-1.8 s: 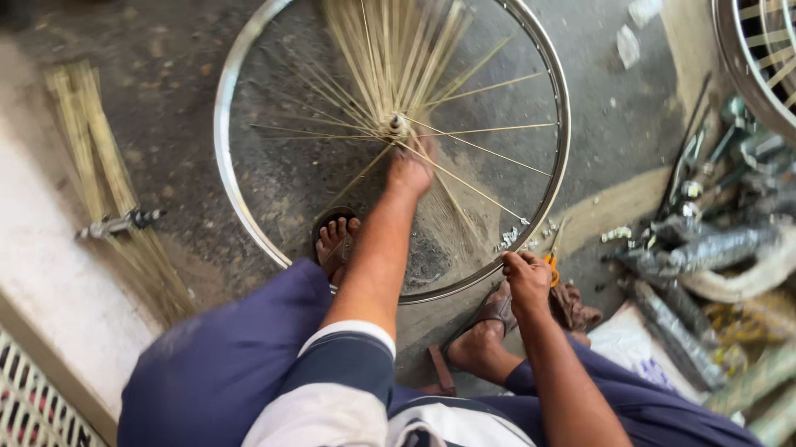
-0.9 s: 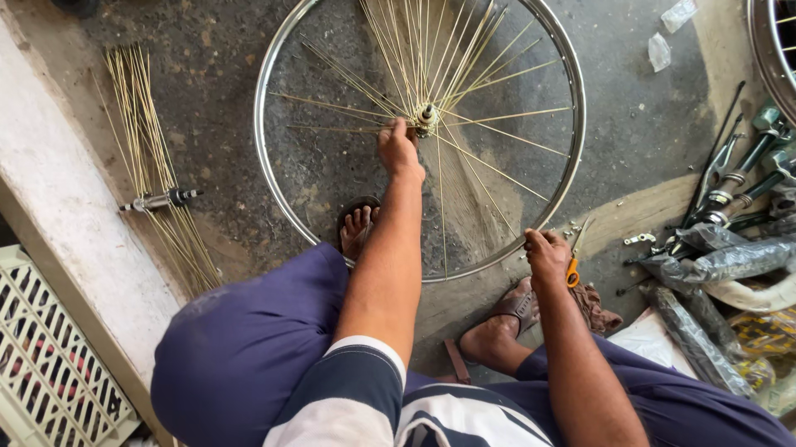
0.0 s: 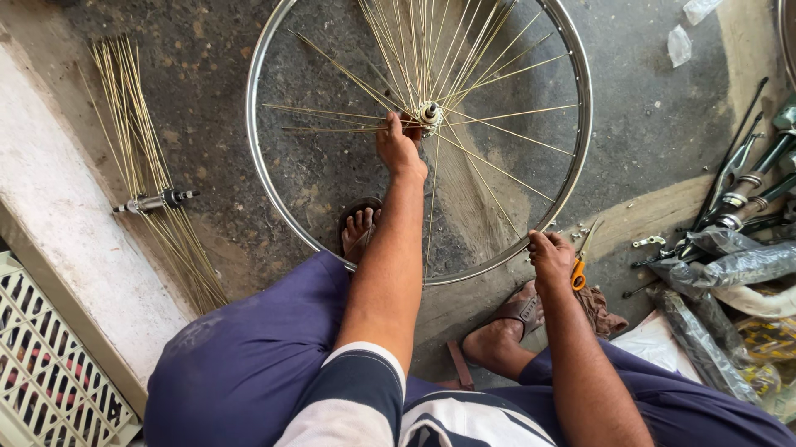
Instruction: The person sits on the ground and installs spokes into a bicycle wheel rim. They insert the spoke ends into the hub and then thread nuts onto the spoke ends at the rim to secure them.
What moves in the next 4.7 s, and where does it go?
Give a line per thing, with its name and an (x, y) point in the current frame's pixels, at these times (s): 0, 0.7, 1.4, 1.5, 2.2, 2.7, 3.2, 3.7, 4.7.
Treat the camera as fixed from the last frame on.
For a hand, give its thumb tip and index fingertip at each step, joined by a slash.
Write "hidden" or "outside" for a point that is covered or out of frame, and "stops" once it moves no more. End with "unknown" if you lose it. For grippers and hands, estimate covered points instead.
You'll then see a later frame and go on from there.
bicycle wheel with silver rim, hub and spokes: (420, 119) (420, 121) (435, 127) (439, 129) (416, 110) (403, 111) (407, 114) (410, 109) (413, 107)
left hand: (388, 113)/(395, 112) (384, 108)/(389, 102) (364, 194)/(360, 187) (368, 193)/(364, 190) (474, 230)/(463, 228) (486, 218)/(476, 223) (488, 216)/(480, 221) (491, 220)/(483, 230) (494, 234)/(488, 232)
right hand: (533, 232)/(532, 238) (533, 232)/(532, 239) (535, 235)/(533, 238) (535, 237)/(534, 241) (529, 244)/(527, 234) (513, 246)/(508, 240) (498, 250)/(497, 245) (494, 245)/(495, 242) (496, 243)/(494, 242)

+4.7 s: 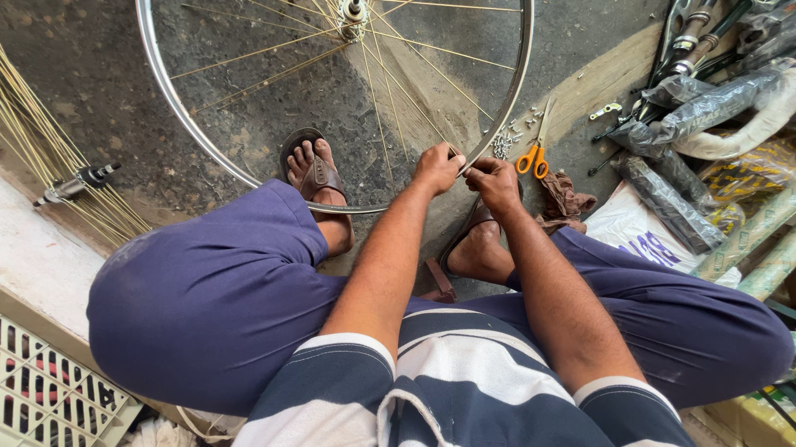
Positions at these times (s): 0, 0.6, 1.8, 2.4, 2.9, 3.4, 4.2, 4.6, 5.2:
bicycle wheel with silver rim, hub and spokes: (343, 30) (350, 21) (347, 28) (346, 26) (348, 24) (351, 29) (341, 47) (343, 49) (343, 39)
left hand: (463, 159)/(457, 158) (466, 156)/(451, 156) (468, 153)/(451, 153) (470, 155)/(453, 157) (469, 153)/(455, 159) (419, 160)/(402, 148) (464, 147)/(454, 156) stops
right hand: (466, 169)/(465, 168) (467, 170)/(467, 170) (529, 138)/(526, 134) (488, 158)/(489, 157) (479, 160)/(478, 160) (478, 155)/(480, 151) (467, 171)/(468, 167) stops

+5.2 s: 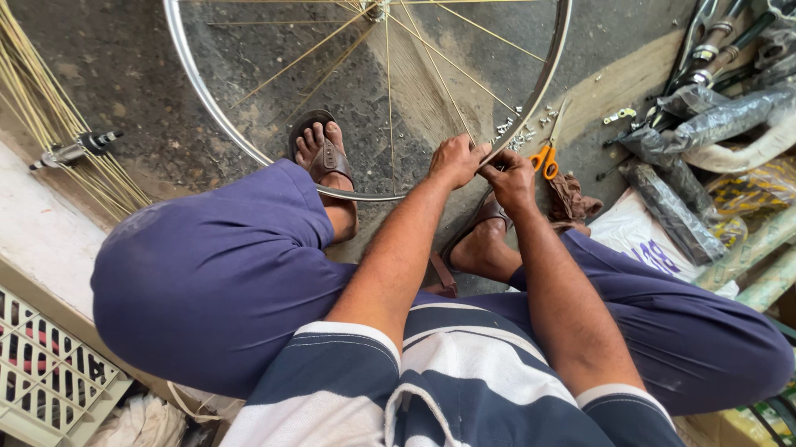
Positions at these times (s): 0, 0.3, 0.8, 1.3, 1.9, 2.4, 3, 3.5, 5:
bicycle wheel with silver rim, hub and spokes: (371, 17) (371, 16) (367, 16) (380, 6) (381, 5) (377, 3) (379, 4) (376, 6) outside
left hand: (487, 146)/(468, 152) (488, 148)/(468, 147) (483, 150)/(464, 150) (483, 157)/(475, 159) (482, 156)/(470, 160) (483, 154)/(479, 153) (491, 148)/(482, 149) (479, 152)/(470, 152) (364, 59)/(348, 30)
right hand: (480, 166)/(483, 163) (479, 168)/(484, 163) (494, 164)/(491, 162) (501, 160)/(495, 159) (498, 163)/(492, 159) (500, 160)/(495, 157) (502, 161)/(497, 160) (503, 160)/(496, 156) (500, 145)/(496, 161)

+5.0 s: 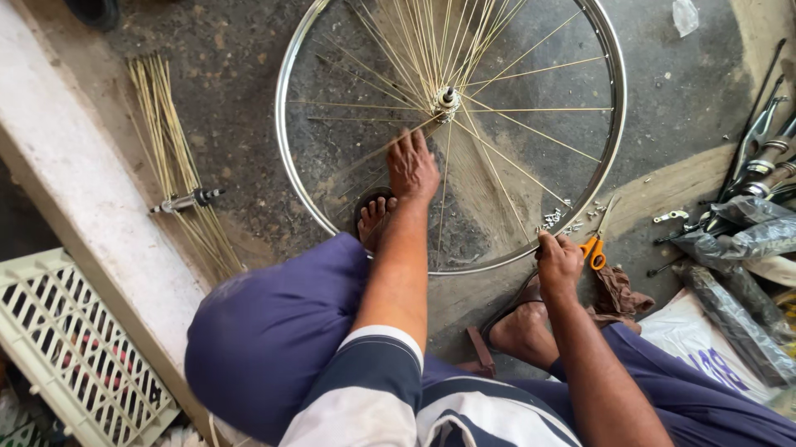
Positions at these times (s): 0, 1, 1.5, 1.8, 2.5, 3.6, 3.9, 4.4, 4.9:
left hand: (424, 149)/(413, 125) (451, 146)/(453, 142) (414, 97)/(417, 90) (405, 117)/(412, 112) (416, 142)/(434, 151) (448, 141)/(443, 158) (398, 125)/(402, 116) (379, 139)/(375, 152) (510, 224)/(497, 222)
right hand: (544, 232)/(539, 246) (555, 223)/(551, 240) (544, 233)/(546, 244) (552, 226)/(551, 238) (553, 226)/(552, 238) (550, 225)/(549, 237) (551, 224)/(549, 237) (549, 225)/(548, 235) (557, 220)/(555, 228)

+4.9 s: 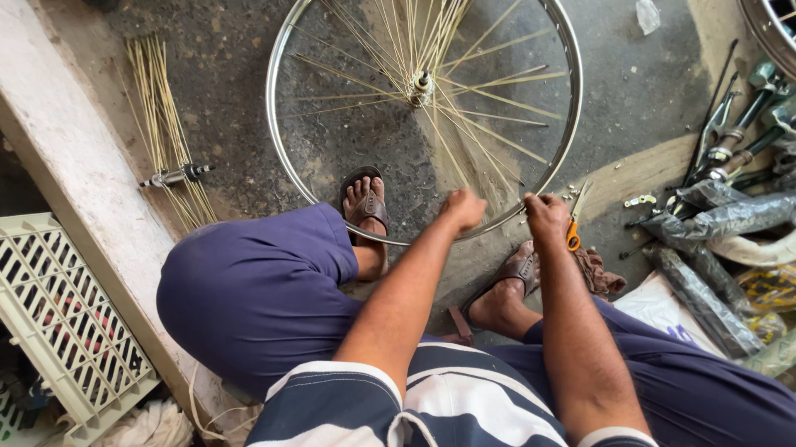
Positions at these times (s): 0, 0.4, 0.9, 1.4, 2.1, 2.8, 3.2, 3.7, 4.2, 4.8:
bicycle wheel with silver rim, hub and spokes: (424, 91) (417, 87) (400, 90) (401, 91) (403, 91) (403, 87) stops
left hand: (485, 202)/(474, 202) (491, 204)/(489, 208) (501, 180)/(502, 188) (499, 181)/(494, 188) (500, 179)/(496, 191) (510, 191)/(502, 191) (509, 188)/(505, 186) stops
right hand: (527, 196)/(527, 204) (539, 207)/(540, 196) (529, 199)/(529, 199) (508, 203)/(511, 197) (508, 203)/(514, 196) (508, 201)/(511, 197) (514, 203)/(515, 193) (526, 204)/(526, 194) (528, 193)/(527, 198) (523, 195)/(522, 196)

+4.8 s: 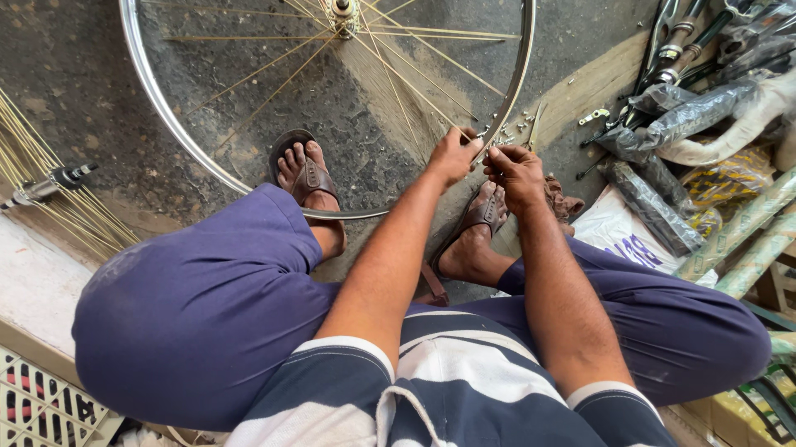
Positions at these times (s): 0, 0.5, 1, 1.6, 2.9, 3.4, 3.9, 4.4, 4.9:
bicycle wheel with silver rim, hub and spokes: (335, 27) (336, 30) (333, 45) (331, 39) (337, 51) (339, 48) (338, 40) (338, 26) (340, 24)
right hand: (493, 152)/(492, 152) (489, 152)/(487, 147) (488, 150)/(486, 145) (486, 150)/(484, 146) (481, 164)/(482, 158) (474, 164)/(477, 159) (475, 164)/(479, 150) stops

